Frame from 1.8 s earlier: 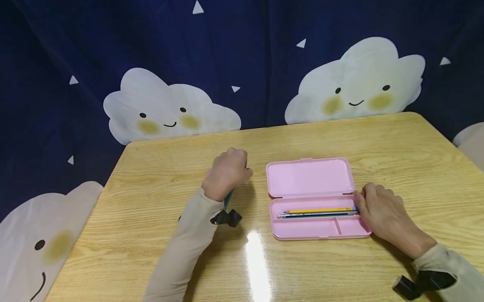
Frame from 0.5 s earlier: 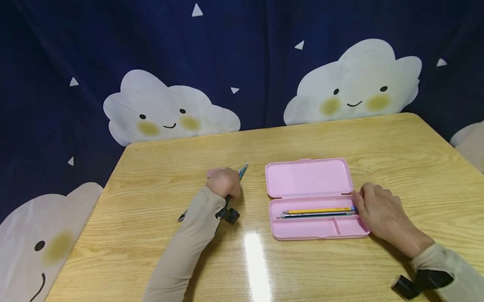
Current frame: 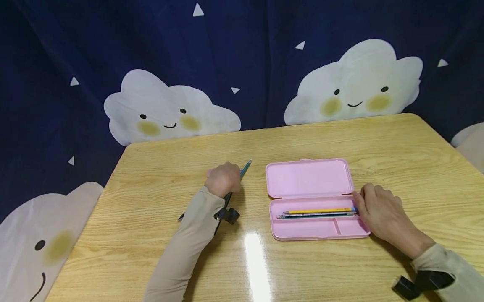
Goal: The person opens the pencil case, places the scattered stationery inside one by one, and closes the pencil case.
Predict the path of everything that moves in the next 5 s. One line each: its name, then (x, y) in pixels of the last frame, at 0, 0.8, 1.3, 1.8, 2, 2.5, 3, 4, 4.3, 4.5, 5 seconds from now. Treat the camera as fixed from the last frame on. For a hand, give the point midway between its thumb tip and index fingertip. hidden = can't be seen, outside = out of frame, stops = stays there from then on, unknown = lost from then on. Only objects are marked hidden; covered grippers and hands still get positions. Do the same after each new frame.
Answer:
teal pencil with eraser tip: (237, 180) (249, 167) (257, 170) (266, 177) (267, 177) (268, 183) (280, 186) (315, 208) (315, 207) (317, 207) (319, 206)
left hand: (235, 186) (244, 174) (252, 177) (260, 183) (261, 184) (260, 191) (271, 193) (297, 208) (299, 211) (300, 211) (303, 210)

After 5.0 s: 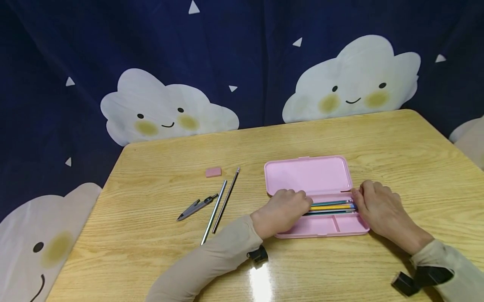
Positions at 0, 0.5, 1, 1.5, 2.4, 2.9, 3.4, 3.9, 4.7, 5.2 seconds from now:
light blue pencil: (215, 211) (215, 211) (215, 211) (215, 211) (215, 211) (214, 212) (212, 213) (216, 204) (247, 199) (273, 200)
left hand: (302, 208) (304, 208) (298, 204) (279, 196) (209, 217) (209, 223) (207, 223) (211, 214) (240, 208) (264, 204)

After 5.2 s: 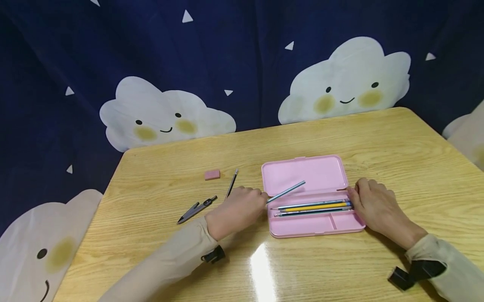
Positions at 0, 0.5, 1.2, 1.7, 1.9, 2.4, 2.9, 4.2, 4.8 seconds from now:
light blue pencil: (270, 200) (295, 203) (312, 200) stops
left hand: (262, 204) (283, 204) (300, 203) (300, 202) (301, 203) (294, 201) (263, 192) (222, 206) (222, 207)

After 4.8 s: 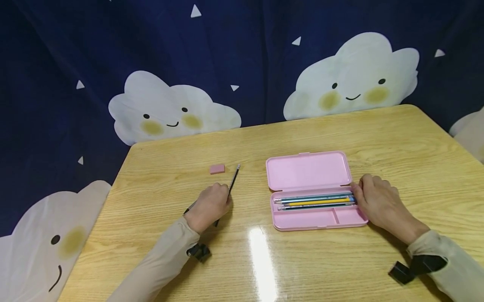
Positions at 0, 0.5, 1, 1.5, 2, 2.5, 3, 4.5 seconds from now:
black pencil with eraser tip: (228, 195) (230, 195) (237, 192) (269, 191) (292, 194) (310, 196) stops
left hand: (227, 201) (229, 200) (237, 196) (263, 198) (283, 200) (297, 197) (302, 199) (303, 190)

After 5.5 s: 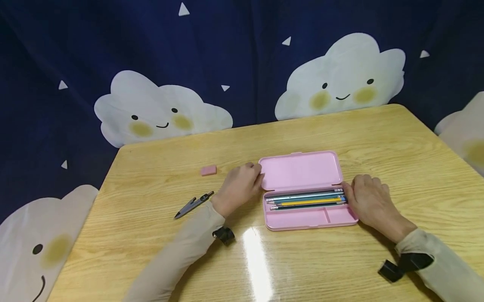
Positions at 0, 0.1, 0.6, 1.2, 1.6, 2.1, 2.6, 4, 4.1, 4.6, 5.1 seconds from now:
pink eraser: (209, 170) (209, 170) (209, 170) (210, 170) (210, 169) (212, 169) (222, 168) (295, 187) (304, 194) (336, 213) (348, 216)
left hand: (261, 177) (250, 174) (222, 171) (215, 169) (214, 168) (216, 170) (225, 171) (293, 191) (302, 196) (332, 214) (344, 215)

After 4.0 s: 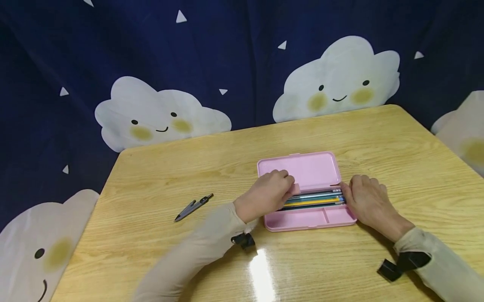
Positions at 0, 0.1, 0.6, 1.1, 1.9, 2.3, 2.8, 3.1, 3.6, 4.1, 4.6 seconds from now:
pink eraser: (293, 188) (301, 194) (334, 213) (345, 216) (339, 216) stops
left hand: (291, 191) (299, 196) (329, 214) (342, 215) (340, 215) (334, 212) (295, 197) (275, 189) (260, 186) (244, 190) (221, 198)

